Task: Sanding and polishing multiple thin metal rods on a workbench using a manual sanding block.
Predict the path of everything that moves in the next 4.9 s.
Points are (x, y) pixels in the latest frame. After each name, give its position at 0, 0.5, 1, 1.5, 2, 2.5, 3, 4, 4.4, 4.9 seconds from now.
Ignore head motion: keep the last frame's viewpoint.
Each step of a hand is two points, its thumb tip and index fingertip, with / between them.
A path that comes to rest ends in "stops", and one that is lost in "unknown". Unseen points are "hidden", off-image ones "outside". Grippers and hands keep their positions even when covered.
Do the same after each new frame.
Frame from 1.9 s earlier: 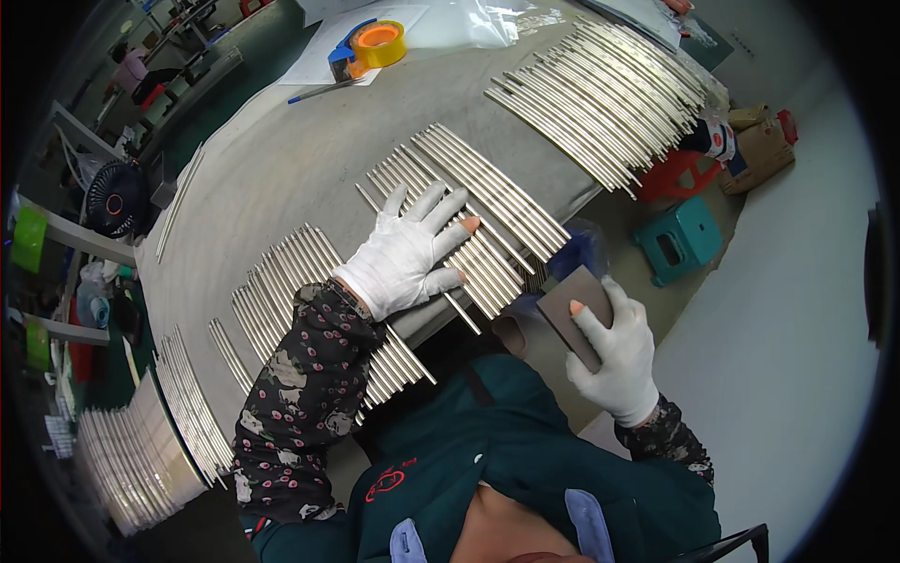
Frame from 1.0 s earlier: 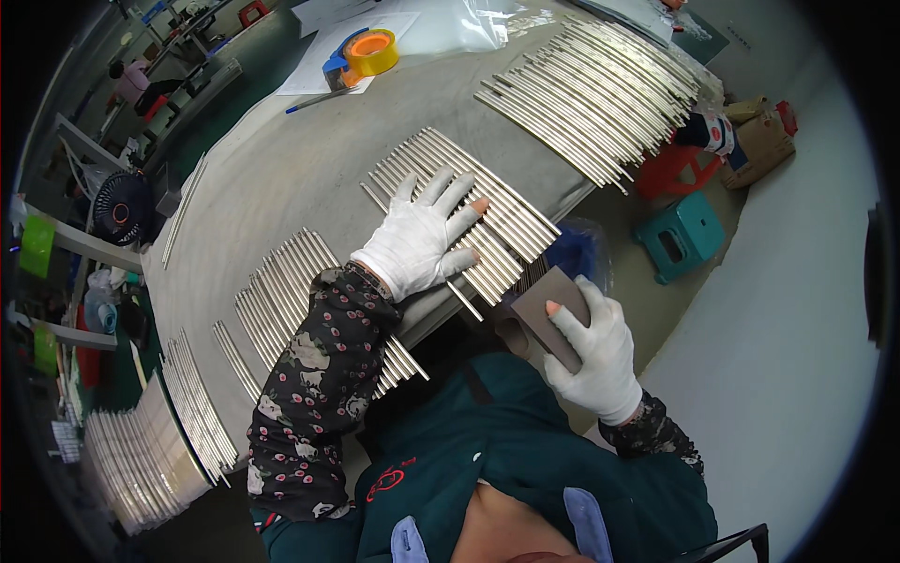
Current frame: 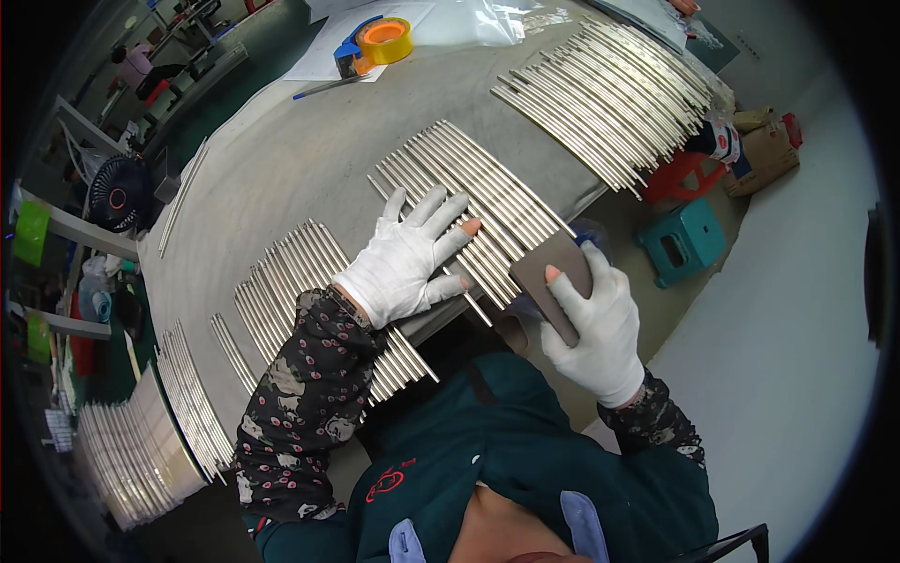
brown sanding block: (554, 283) (538, 263) (569, 308) (562, 314) (520, 288) (528, 297) (543, 332) (583, 304) (592, 300) (602, 296)
right hand: (550, 323)/(550, 271) (540, 304)/(532, 250) (567, 348)/(566, 300) (562, 354)/(560, 304) (526, 328)/(517, 277) (534, 337)/(522, 286) (549, 374)/(540, 325) (577, 345)/(582, 295) (588, 341)/(593, 291) (595, 337)/(604, 284)

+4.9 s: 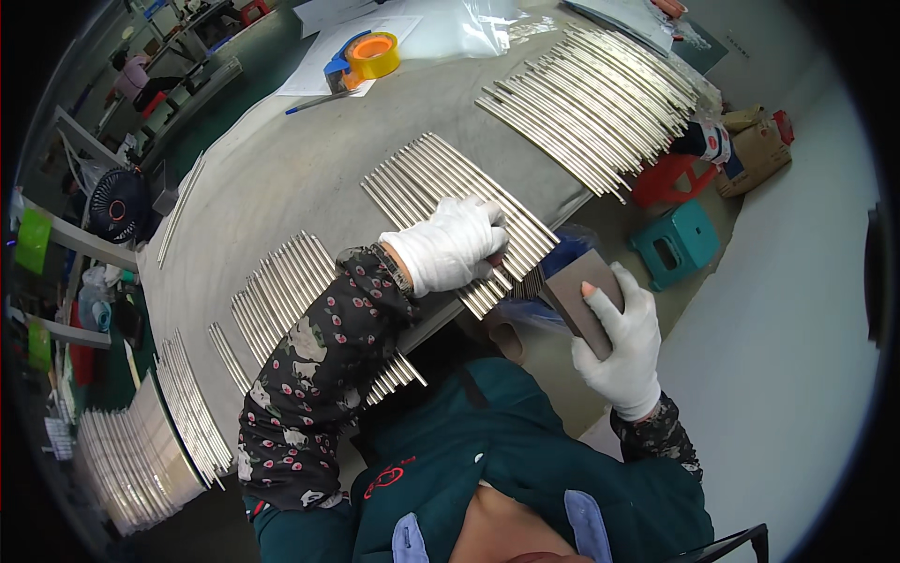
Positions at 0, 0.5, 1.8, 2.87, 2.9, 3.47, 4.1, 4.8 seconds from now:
brown sanding block: (586, 300) (531, 304) (606, 262) (575, 279) (577, 279) (596, 277) (605, 272) (613, 216)
left hand: (480, 272)/(488, 255) (507, 259)/(508, 246) (493, 271)/(505, 254) (485, 216)/(488, 175) (484, 216)/(488, 175) (504, 234)/(515, 211) (501, 240)/(512, 225) (535, 220)/(533, 213)
right hand: (581, 341)/(588, 288) (540, 350)/(529, 298) (602, 298)/(607, 248) (577, 318)/(576, 270) (579, 318)/(577, 271) (593, 315)/(597, 269) (602, 310)/(607, 261) (611, 248)/(609, 204)

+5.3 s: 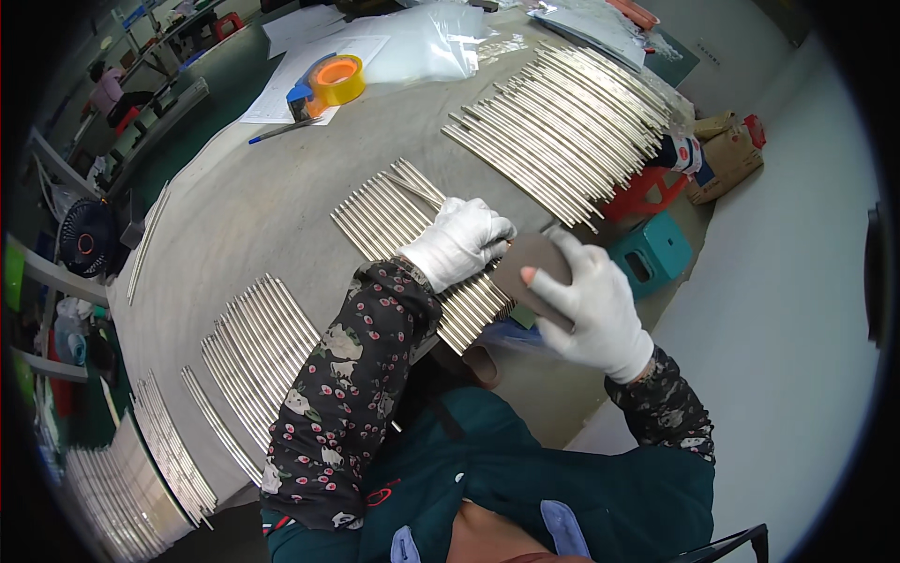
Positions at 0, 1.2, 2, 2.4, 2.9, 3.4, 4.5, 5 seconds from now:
brown sanding block: (534, 279) (601, 241) (583, 231) (569, 246) (589, 279) (549, 303) (501, 350) (586, 268)
left hand: (509, 245)/(505, 240) (504, 250)/(497, 245) (500, 251)/(497, 245) (501, 248)/(498, 242) (483, 273)/(501, 248) (464, 258)/(470, 215) stops
right hand: (545, 316)/(532, 276) (604, 263)/(609, 218) (584, 266)/(582, 221) (569, 285)/(567, 241) (588, 310)/(593, 268) (550, 340)/(549, 297) (513, 390)/(497, 348) (580, 292)/(587, 247)

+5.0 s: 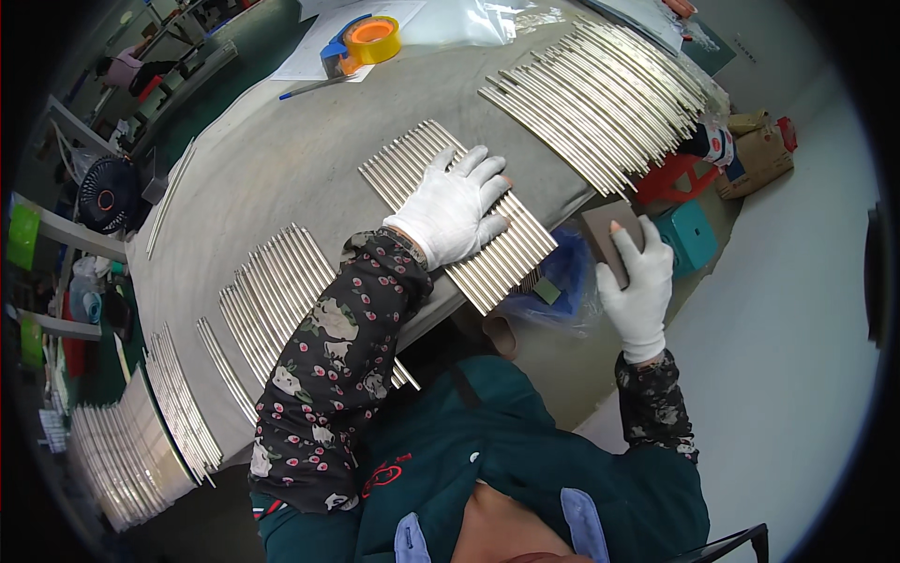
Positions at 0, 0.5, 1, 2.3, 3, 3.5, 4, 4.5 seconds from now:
brown sanding block: (616, 242) (554, 314) (535, 348) (496, 363) (454, 321) (482, 353) (490, 349) (458, 326)
batch of thin metal rods: (326, 307) (326, 307) (342, 311) (360, 297) (369, 288) (371, 288) hidden hidden
left hand: (497, 223)/(499, 180) (493, 221)/(496, 157) (328, 317)/(329, 256) (375, 290)/(366, 226) (393, 253)/(365, 196) (395, 250)/(364, 190) unknown
right hand: (609, 267)/(618, 221) (555, 350)/(554, 304) (543, 386)/(532, 341) (503, 401)/(491, 360) (458, 357)/(444, 311) (489, 386)/(476, 347) (492, 384)/(485, 341) (464, 365)/(451, 317)

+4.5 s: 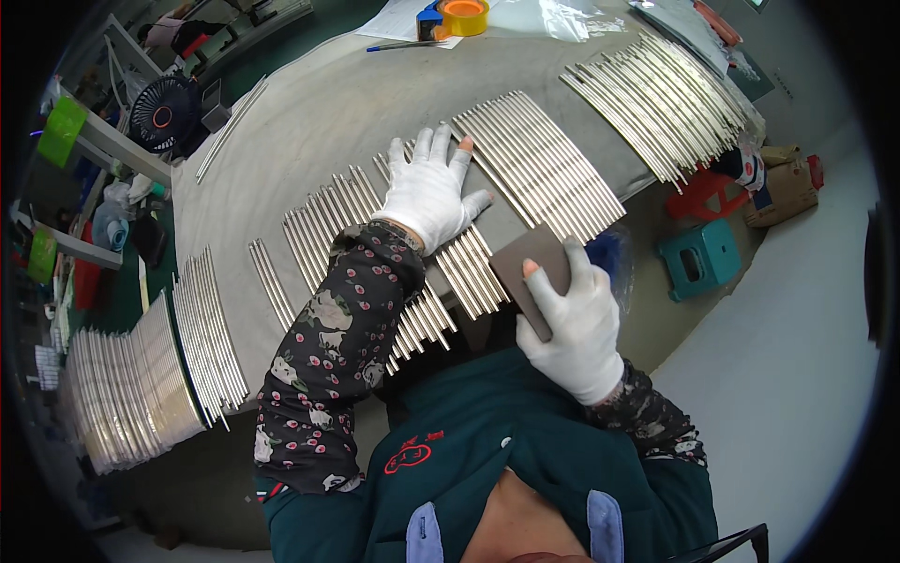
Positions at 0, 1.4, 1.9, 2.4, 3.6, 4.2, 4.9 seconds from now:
brown sanding block: (533, 277) (542, 280) (534, 264) (578, 310) (561, 322) (578, 312) (544, 255)
right hand: (530, 320)/(532, 265) (540, 317)/(538, 264) (527, 302)/(529, 249) (570, 353)/(577, 302) (558, 362)/(557, 313) (570, 353)/(580, 305) (541, 303)/(546, 247)

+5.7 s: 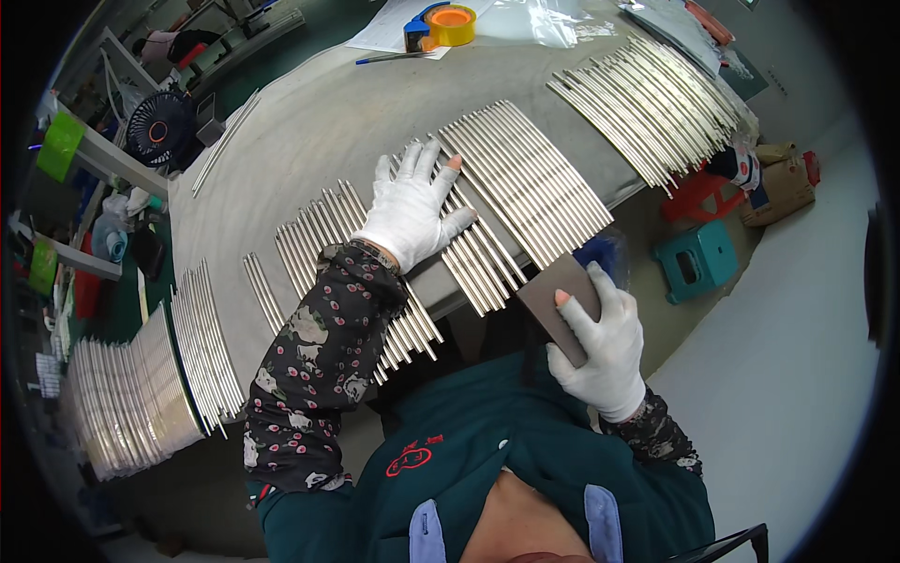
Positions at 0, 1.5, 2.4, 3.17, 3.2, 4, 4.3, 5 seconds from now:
brown sanding block: (561, 305) (571, 324) (573, 319) (540, 318) (540, 318) (574, 304) (561, 290) (575, 320)
right hand: (559, 345)/(561, 296) (568, 364)/(567, 316) (573, 360)/(571, 310) (543, 358)/(540, 311) (541, 355)/(538, 308) (570, 347)/(576, 296) (555, 330)/(562, 279) (573, 358)/(572, 308)

